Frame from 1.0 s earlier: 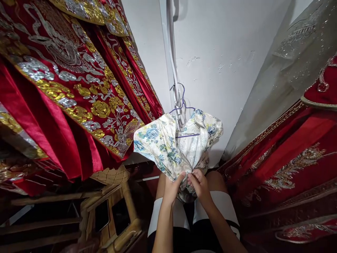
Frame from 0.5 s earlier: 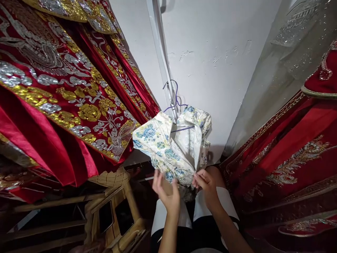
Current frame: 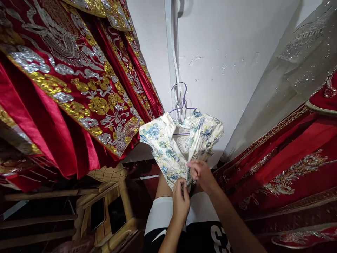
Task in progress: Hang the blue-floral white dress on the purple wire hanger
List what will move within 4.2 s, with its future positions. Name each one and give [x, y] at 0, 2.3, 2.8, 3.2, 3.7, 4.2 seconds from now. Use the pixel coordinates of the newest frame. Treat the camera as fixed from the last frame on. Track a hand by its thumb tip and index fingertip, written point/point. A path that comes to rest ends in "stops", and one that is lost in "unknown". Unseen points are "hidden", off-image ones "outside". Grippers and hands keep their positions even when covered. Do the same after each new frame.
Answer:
blue-floral white dress: [180, 153] [185, 167] [186, 185] [182, 178] [173, 168] [189, 166]
left hand: [186, 184]/[187, 184] [164, 163]/[164, 166] [176, 163]/[184, 160] [174, 197]/[170, 190] [143, 170]/[141, 177] [145, 154]/[149, 155]
right hand: [187, 162]/[191, 168] [188, 176]/[190, 184] [175, 181]/[174, 181] [183, 163]/[181, 167] [182, 130]/[179, 126] [205, 136]/[204, 139]

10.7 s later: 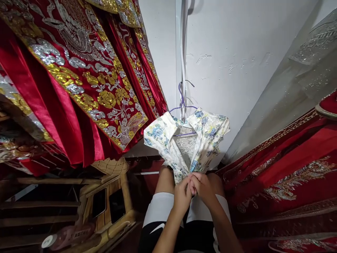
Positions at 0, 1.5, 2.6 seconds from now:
blue-floral white dress: [187, 146] [179, 148] [199, 192]
left hand: [190, 180]/[193, 188] [139, 141]/[144, 140] [186, 196]/[181, 199]
right hand: [188, 174]/[189, 183] [191, 158]/[193, 167] [201, 187]/[204, 188]

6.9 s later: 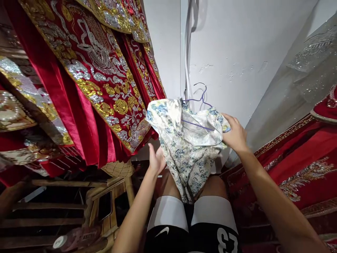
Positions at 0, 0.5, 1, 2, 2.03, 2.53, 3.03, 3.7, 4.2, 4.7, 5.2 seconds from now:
blue-floral white dress: [187, 146] [180, 152] [181, 153] [184, 151] [184, 150] [187, 151] [190, 149] [187, 148] [191, 151] [189, 182] [191, 181]
purple wire hanger: [200, 105] [191, 112] stops
left hand: [153, 141]/[172, 140] [177, 172]/[173, 163] [171, 170]/[166, 166] [190, 181]/[190, 183] [190, 181]/[190, 184] [195, 192]/[195, 194] [194, 183]/[196, 188] [171, 122]/[174, 122] [156, 157]/[156, 152] [188, 169]/[190, 174] [192, 172]/[192, 168]
right hand: [216, 130]/[218, 115] [193, 165]/[193, 154] [189, 175]/[190, 180] [196, 159]/[198, 166] [197, 155]/[199, 162] [201, 119]/[204, 128] [201, 122]/[201, 131] [192, 140]/[197, 146] [190, 166]/[196, 172] [196, 162]/[189, 167] [188, 169]/[190, 168]

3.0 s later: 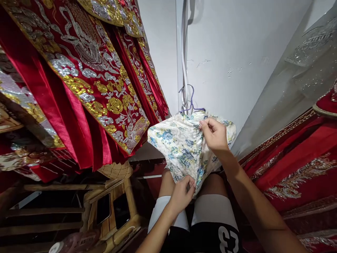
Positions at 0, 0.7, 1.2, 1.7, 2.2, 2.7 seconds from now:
blue-floral white dress: [190, 149] [187, 148] [191, 150] [190, 183] [192, 182] [184, 165]
left hand: [195, 184]/[196, 188] [169, 122]/[172, 122] [155, 158]/[155, 153] [189, 170]/[190, 175] [193, 172]/[192, 168] [174, 175]/[174, 177]
right hand: [201, 121]/[201, 130] [192, 139]/[197, 145] [190, 167]/[196, 172] [196, 162]/[189, 167] [188, 170]/[191, 168] [194, 129]/[195, 134]

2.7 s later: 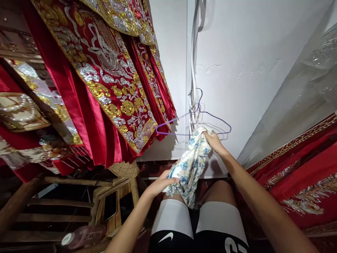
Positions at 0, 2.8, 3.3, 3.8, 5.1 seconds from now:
blue-floral white dress: [190, 167] hidden [183, 165] [186, 153] [191, 154]
right hand: [201, 132]/[202, 136] [221, 187]/[208, 151] [216, 173]/[206, 175] [198, 171]/[198, 180] [195, 136]/[192, 141]

